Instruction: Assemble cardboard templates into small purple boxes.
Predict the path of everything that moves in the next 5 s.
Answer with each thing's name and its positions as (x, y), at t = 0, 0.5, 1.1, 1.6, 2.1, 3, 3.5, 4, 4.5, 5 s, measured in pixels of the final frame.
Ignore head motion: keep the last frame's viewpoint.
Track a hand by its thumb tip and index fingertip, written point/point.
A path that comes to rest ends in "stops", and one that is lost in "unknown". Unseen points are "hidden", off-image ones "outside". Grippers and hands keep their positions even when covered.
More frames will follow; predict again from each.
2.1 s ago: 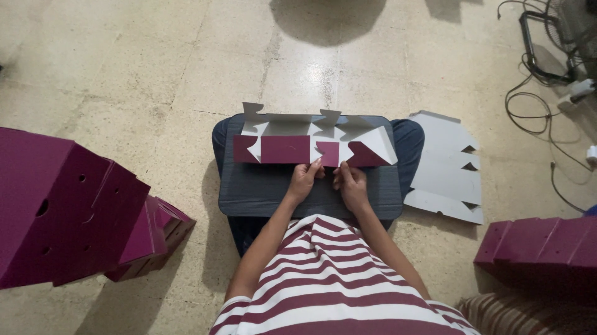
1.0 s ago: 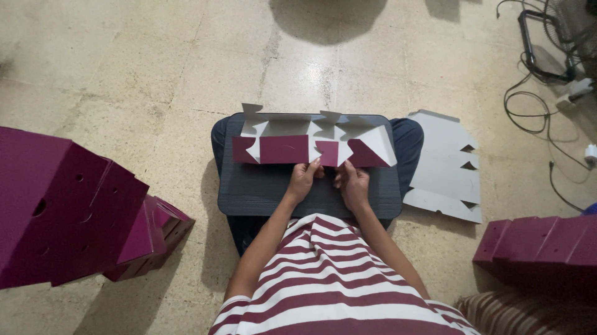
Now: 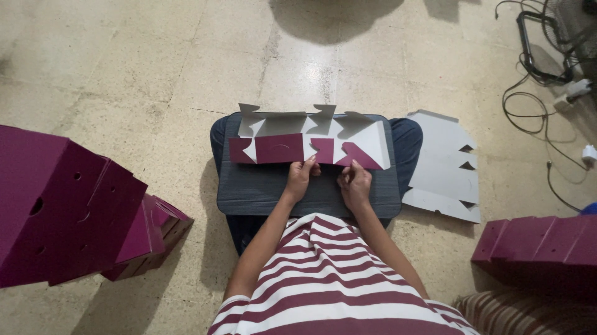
left hand: (316, 156)/(320, 167) (315, 156)/(319, 167) (312, 156)/(317, 167) (310, 155)/(315, 165) (308, 154)/(313, 165) (304, 153)/(311, 163) (307, 150)/(313, 160) (318, 170)/(322, 171) (302, 156)/(301, 143) (315, 160)/(320, 157)
right hand: (353, 159)/(343, 171) (360, 161)/(348, 172) (363, 159)/(353, 173) (370, 157)/(355, 174) (378, 160)/(356, 174) (371, 158)/(354, 172) (379, 157)/(355, 170) (390, 158)/(369, 167) (379, 162)/(367, 164) (376, 163)/(365, 165)

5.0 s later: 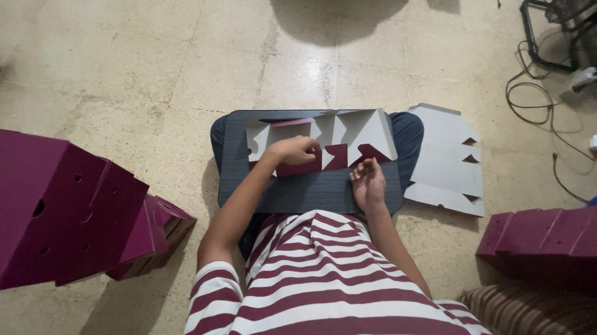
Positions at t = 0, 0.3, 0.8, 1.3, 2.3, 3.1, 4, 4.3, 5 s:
magenta cardboard box template: (318, 140) (325, 139) (334, 123) (304, 115) (315, 154) (317, 157) (327, 158) (327, 156) (321, 164)
left hand: (313, 157)/(319, 154) (321, 152)/(331, 147) (327, 110)/(332, 104) (290, 107)/(290, 93) (327, 166)/(305, 140) (330, 164)/(301, 146) (347, 167)/(325, 153) (345, 167)/(328, 150) (342, 177)/(317, 145)
right hand: (375, 158)/(365, 160) (379, 158)/(367, 163) (379, 158)/(366, 164) (377, 158)/(364, 163) (420, 160)/(409, 165) (379, 168)/(373, 174) (361, 168)/(358, 178) (360, 167)/(355, 183) (343, 190)/(356, 160)

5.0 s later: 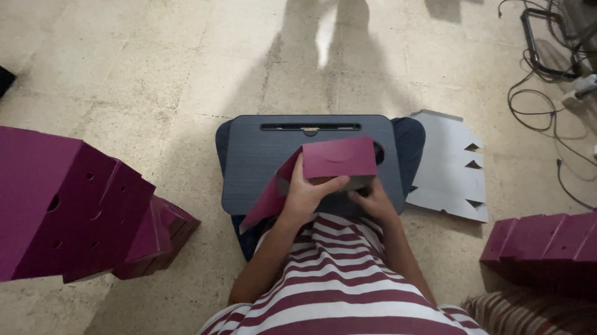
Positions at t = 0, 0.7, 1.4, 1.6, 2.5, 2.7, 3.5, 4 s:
magenta cardboard box template: (325, 168) (297, 173) (292, 173) (292, 174) (302, 189) stops
left hand: (345, 181)/(321, 150) (322, 143)/(313, 140) (321, 195)/(323, 188) (311, 195)/(312, 191) (328, 194)/(330, 190) (329, 195)/(332, 190) (332, 198)/(334, 194) (338, 194)/(335, 179)
right hand: (347, 195)/(359, 166) (356, 187)/(355, 170) (348, 188)/(351, 174) (339, 199)/(341, 184) (354, 186)/(364, 175) (351, 189)/(361, 177) (347, 197)/(344, 188) (353, 189)/(352, 186)

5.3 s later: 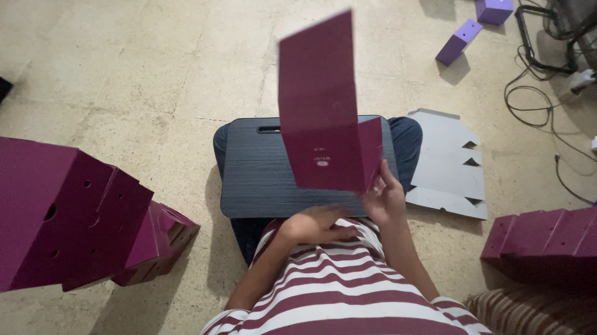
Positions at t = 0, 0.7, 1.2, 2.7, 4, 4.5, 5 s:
magenta cardboard box template: (328, 121) (352, 152) (344, 170) (346, 171) (340, 168) (332, 163) (332, 166)
left hand: (357, 234)/(351, 219) (344, 196)/(345, 168) (297, 175)/(306, 186) (308, 183)/(320, 179) (317, 185)/(329, 187) (317, 178)/(327, 191) (314, 169)/(326, 181)
right hand: (383, 160)/(372, 157) (343, 176)/(350, 176) (322, 192)/(320, 194) (365, 187)/(357, 188) (352, 174)/(352, 177) (352, 163)/(338, 173) (332, 169)/(331, 159)

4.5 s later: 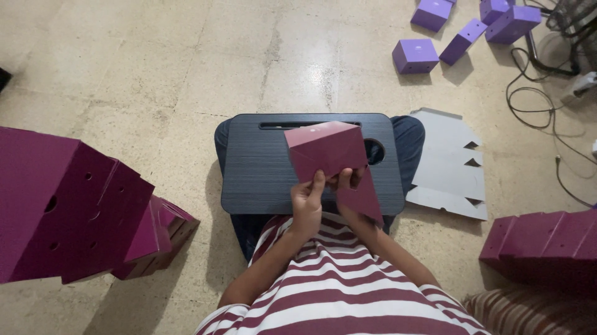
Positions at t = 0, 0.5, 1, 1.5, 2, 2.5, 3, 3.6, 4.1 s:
magenta cardboard box template: (336, 161) (337, 164) (359, 154) (366, 155) (368, 155) (343, 127) (346, 129) (340, 121) (345, 121)
left hand: (321, 176)/(330, 189) (318, 167)/(330, 180) (318, 191)/(314, 199) (335, 200)/(289, 155) (337, 195)/(293, 162) (309, 167)/(268, 149) (308, 166)/(266, 146) (295, 158)/(268, 149) (312, 164)/(282, 157)
right hand: (356, 161)/(341, 172) (336, 167)/(335, 157) (364, 156)/(363, 170) (394, 155)/(382, 170) (387, 148)/(371, 150) (330, 188)/(327, 172) (340, 180)/(336, 172) (349, 190)/(346, 191) (340, 169)/(342, 162)

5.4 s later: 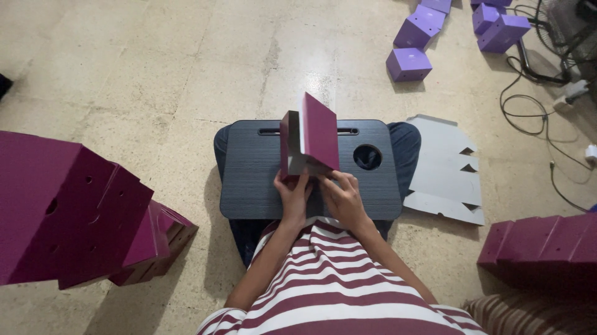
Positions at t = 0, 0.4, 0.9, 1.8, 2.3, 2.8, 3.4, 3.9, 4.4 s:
magenta cardboard box template: (309, 141) (314, 143) (307, 147) (324, 149) (324, 151) (314, 155) (310, 156) (310, 157) (306, 161)
left hand: (309, 167)/(280, 169) (315, 175)/(281, 166) (309, 181)/(306, 179) (320, 188)/(312, 186) (321, 194)/(321, 188) (316, 199)/(325, 193) (317, 197)/(321, 194) (315, 197)/(321, 193) (320, 198)/(315, 196)
right hand: (322, 189)/(319, 179) (326, 185)/(325, 175) (329, 180)/(330, 168) (367, 160)/(361, 150) (366, 168)/(359, 163) (346, 179)/(344, 161) (342, 182)/(335, 163) (344, 183)/(336, 164) (327, 190)/(321, 174)

